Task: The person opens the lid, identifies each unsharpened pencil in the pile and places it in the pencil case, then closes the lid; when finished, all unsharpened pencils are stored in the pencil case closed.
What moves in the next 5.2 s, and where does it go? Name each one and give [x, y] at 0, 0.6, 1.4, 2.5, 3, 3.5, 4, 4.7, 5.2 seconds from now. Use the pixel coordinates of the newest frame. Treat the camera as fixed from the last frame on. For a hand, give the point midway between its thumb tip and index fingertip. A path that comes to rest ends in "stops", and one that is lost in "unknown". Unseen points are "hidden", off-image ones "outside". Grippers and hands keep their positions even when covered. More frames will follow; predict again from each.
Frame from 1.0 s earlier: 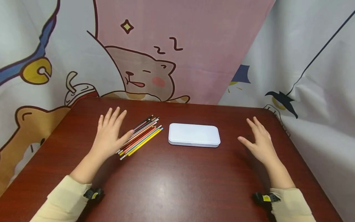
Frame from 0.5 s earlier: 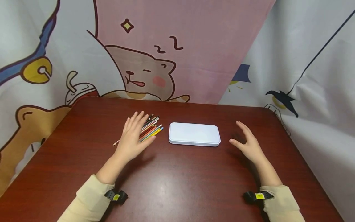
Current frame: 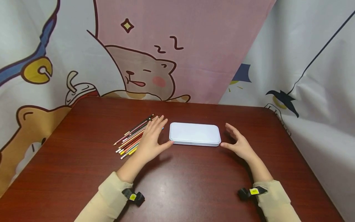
left hand: [175, 131] [193, 137] [202, 139] [202, 137] [203, 138] [205, 139] [204, 138] [199, 138] [198, 136]
right hand: [228, 134] [219, 135] unknown

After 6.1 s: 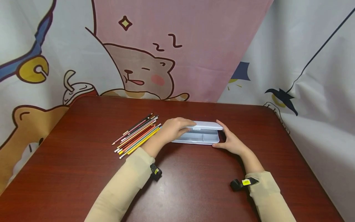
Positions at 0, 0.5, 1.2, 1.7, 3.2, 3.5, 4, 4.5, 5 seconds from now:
white pencil case with hinged lid: [195, 131] [195, 130] [195, 126] stops
left hand: [197, 127] [196, 118] [196, 108] [195, 105] [168, 115] [157, 123] [143, 140] [138, 152] [138, 153]

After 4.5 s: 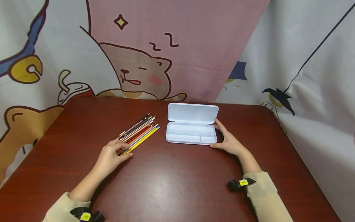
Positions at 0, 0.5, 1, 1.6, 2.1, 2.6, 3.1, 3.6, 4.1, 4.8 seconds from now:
yellow pencil with blue end: [142, 141] [142, 141] [145, 143] [152, 137] [171, 129] [184, 125] [190, 124] [190, 126] stops
left hand: [135, 152] [134, 154] [133, 153] [137, 145] [155, 133] [168, 128] [176, 124] [178, 125] stops

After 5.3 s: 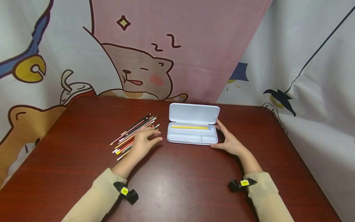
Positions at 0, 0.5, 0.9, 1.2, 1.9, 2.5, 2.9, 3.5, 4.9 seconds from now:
yellow pencil with white eraser: [138, 144] [138, 144] [138, 144] [138, 144] [142, 144] [156, 136] [168, 130] [185, 127] [193, 130]
left hand: [165, 137] [143, 148] [132, 156] [130, 157] [130, 156] [141, 146] [154, 136] [170, 127] [182, 128]

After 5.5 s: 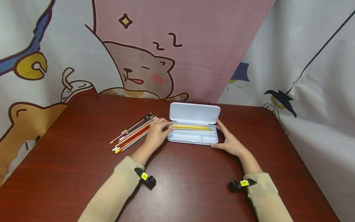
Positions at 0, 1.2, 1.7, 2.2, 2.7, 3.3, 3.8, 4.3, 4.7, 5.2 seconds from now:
orange pencil with yellow eraser: [135, 139] [135, 139] [135, 139] [136, 139] [139, 135] [157, 133] [175, 126] [188, 126] [192, 129] [191, 130]
left hand: [177, 127] [133, 148] [124, 152] [123, 152] [124, 146] [144, 141] [161, 131] [174, 127] [179, 127] [180, 127]

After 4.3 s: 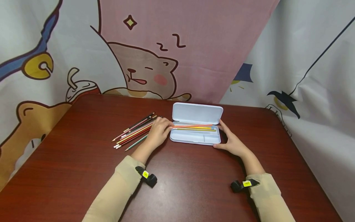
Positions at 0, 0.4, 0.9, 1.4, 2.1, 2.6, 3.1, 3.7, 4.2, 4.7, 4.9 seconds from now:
pink-and-white striped pencil: [141, 127] [141, 127] [141, 127] [141, 127] [141, 127] [141, 127] [141, 127] [141, 127] [142, 127] [144, 126] [149, 124]
left hand: [177, 127] [181, 128] [182, 127] [177, 127] [148, 128] [132, 133] [130, 136] [129, 137] [130, 138] [129, 133] [134, 131]

